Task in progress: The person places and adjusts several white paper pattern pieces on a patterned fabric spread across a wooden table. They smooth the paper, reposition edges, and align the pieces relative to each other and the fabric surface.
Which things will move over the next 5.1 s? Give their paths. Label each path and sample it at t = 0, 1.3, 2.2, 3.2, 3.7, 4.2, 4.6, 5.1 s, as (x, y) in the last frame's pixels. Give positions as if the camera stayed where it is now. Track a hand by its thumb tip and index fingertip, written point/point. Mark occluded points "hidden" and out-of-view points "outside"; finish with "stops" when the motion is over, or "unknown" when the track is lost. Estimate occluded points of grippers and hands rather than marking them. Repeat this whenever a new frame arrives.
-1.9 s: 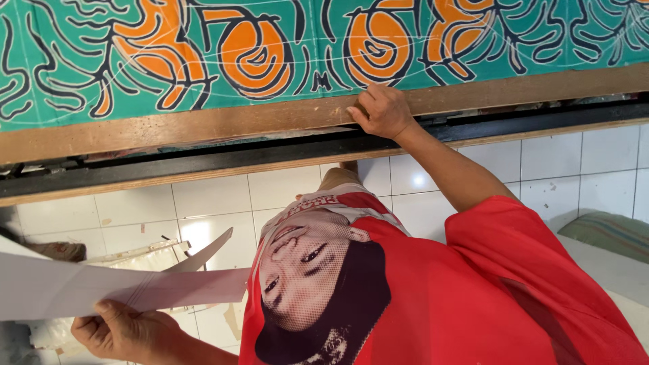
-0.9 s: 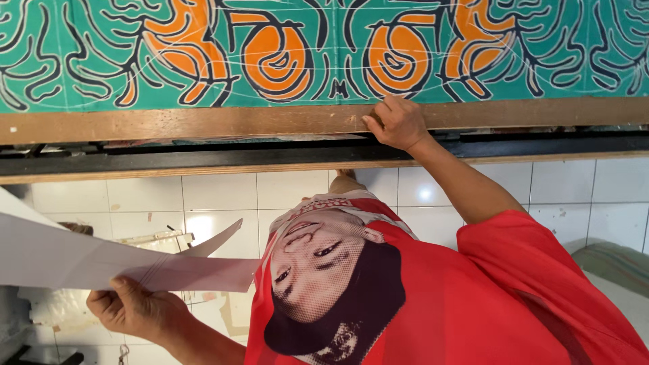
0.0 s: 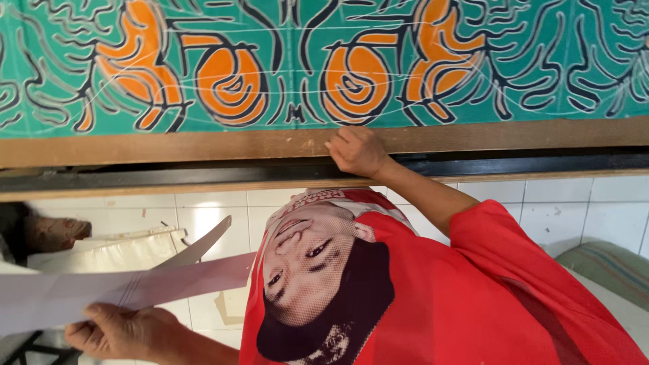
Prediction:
bunch of long white paper pattern strips: (96, 294) outside (54, 319) (45, 272) (42, 116) outside outside outside
left hand: (87, 311)/(90, 306) (65, 309)/(54, 303) (73, 343)/(74, 339) (80, 266)/(68, 264) (95, 149)/(66, 131) (169, 23)/outside outside outside
right hand: (328, 145)/(338, 148) (182, 266)/(142, 248) (217, 249)/(211, 244) (227, 190)/(228, 181) (255, 161)/(257, 152) (324, 133)/(325, 128) (374, 145)/(366, 153) (381, 137)/(368, 147)

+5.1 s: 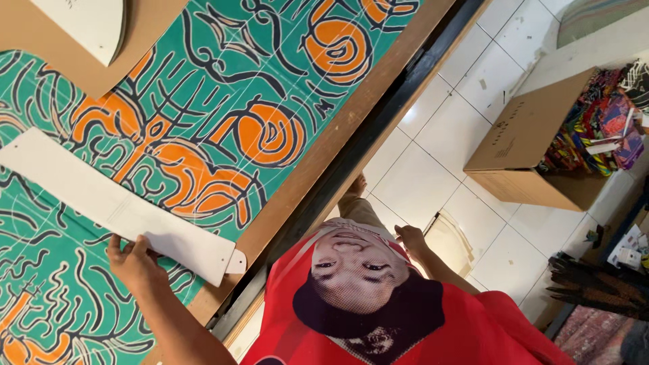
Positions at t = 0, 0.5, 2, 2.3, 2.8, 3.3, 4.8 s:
bunch of long white paper pattern strips: (114, 205) (99, 229) hidden hidden hidden hidden hidden
left hand: (145, 239)/(122, 231) (149, 227)/(130, 222) outside outside outside outside outside
right hand: (385, 215)/(386, 227) (423, 180)/(423, 193) outside outside outside outside outside

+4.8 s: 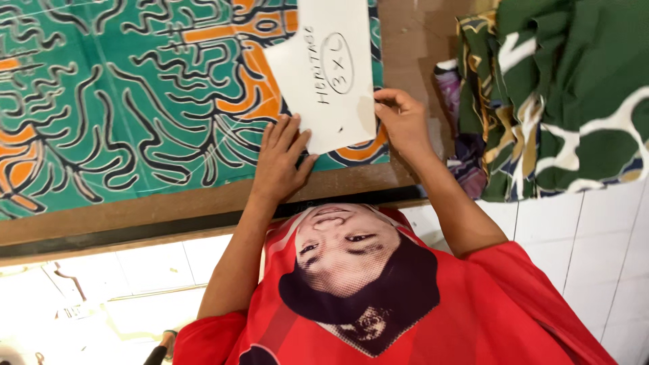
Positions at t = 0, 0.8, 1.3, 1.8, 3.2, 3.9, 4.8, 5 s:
white paper pattern marked HERITAGE 3XL: (327, 66) (341, 72) (343, 67) (347, 61) outside outside outside outside
left hand: (315, 155)/(308, 131) (312, 161)/(312, 138) (311, 160)/(310, 136) (310, 158)/(310, 136) (384, 39)/(361, 19) (371, 30)/(364, 32) (377, 20)/outside (377, 17)/outside
right hand: (376, 106)/(376, 96) (372, 159)/(377, 159) (367, 164)/(373, 163) (373, 164)/(372, 160) (361, 170)/(362, 163) (370, 168)/(371, 165) outside outside

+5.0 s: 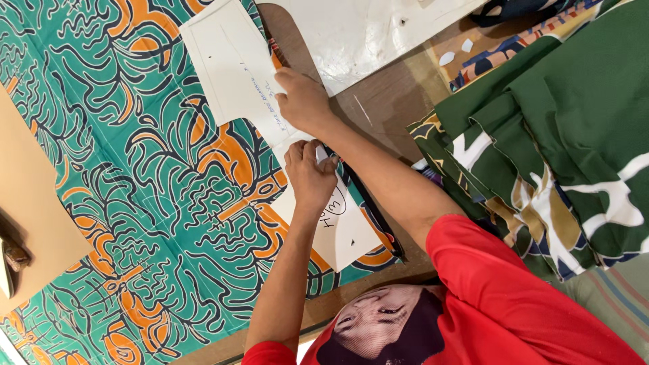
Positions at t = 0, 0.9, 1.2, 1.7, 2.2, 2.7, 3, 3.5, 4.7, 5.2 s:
white paper pattern marked HERITAGE 3XL: (284, 132) (294, 147) (310, 171) (316, 180) (314, 203) (323, 205) (326, 205) (319, 202) (311, 189) (338, 206)
small white tailor's chalk: hidden hidden hidden hidden (381, 220) (361, 242) (365, 236) (371, 226) (354, 179) (366, 172)
left hand: (331, 160)/(319, 143) (318, 171)/(311, 152) (325, 235)/(309, 217) (336, 248)/(312, 228) (330, 249)/(307, 233) (339, 247)/(310, 229) (342, 245)/(312, 226) (341, 246)/(311, 225) (341, 257)/(315, 236) (350, 253)/(324, 231)
right hand: (277, 96)/(277, 75) (320, 120)/(307, 99) (368, 207)/(359, 195) (401, 202)/(399, 192) (374, 229)/(368, 223) (376, 251)/(369, 249) (367, 240)/(363, 238) (366, 223)/(366, 219) (355, 183)/(355, 175) (365, 174)/(374, 175)

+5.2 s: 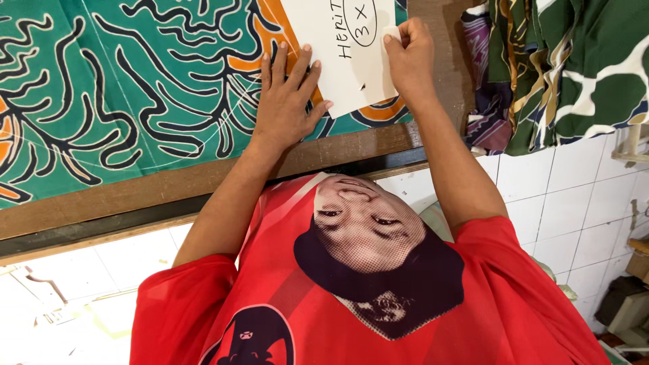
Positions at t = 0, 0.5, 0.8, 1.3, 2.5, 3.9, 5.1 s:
white paper pattern marked HERITAGE 3XL: (345, 49) (346, 48) (349, 39) outside outside outside (335, 16)
small white tailor's chalk: (391, 34) (394, 36) (392, 39) (382, 51) (328, 43) outside (335, 114)
left hand: (332, 104)/(317, 65) (335, 107)/(318, 69) (332, 106)/(317, 67) (327, 105)/(316, 66) (317, 104)/(303, 65) (266, 57)/(267, 29) (273, 12)/(282, 2)
right hand: (387, 37)/(398, 42) (390, 39)/(398, 44) (388, 43)/(399, 47) (379, 56)/(388, 54) (328, 44)/(332, 38) (286, 5)/outside (337, 112)/(334, 104)

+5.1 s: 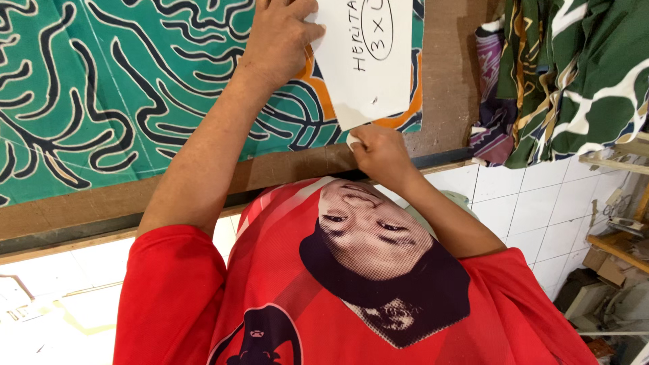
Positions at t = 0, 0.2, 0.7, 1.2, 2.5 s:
white paper pattern marked HERITAGE 3XL: (365, 51) (362, 53) (357, 57) (359, 65) (376, 54)
small white tailor's chalk: (353, 141) (372, 124) hidden hidden (425, 84)
left hand: (306, 37)/(317, 29) (302, 36)/(312, 25) (334, 100)/(342, 76) (330, 111)/(359, 96) (399, 119)/(409, 99)
right hand: (354, 140)/(353, 131) (374, 127)/(374, 116) (352, 130)/(347, 122) (364, 131)/(360, 124) (422, 90)/(431, 75)

